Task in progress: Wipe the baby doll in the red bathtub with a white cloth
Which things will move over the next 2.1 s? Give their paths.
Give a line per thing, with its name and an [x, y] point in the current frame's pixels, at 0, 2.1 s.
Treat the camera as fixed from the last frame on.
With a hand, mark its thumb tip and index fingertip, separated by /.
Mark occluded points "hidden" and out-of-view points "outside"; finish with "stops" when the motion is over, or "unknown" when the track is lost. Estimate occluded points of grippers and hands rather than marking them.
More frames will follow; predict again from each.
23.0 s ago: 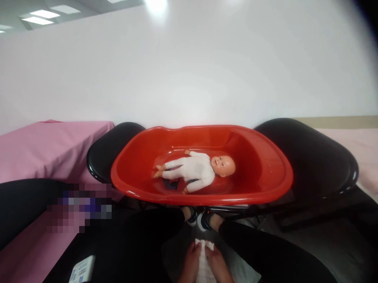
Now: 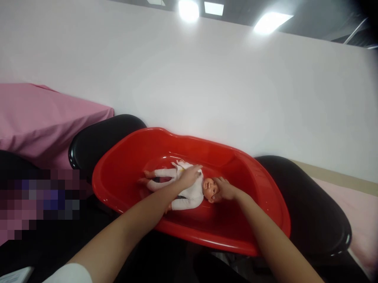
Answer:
left hand: [198, 171]/[202, 166] [198, 189]/[204, 182]

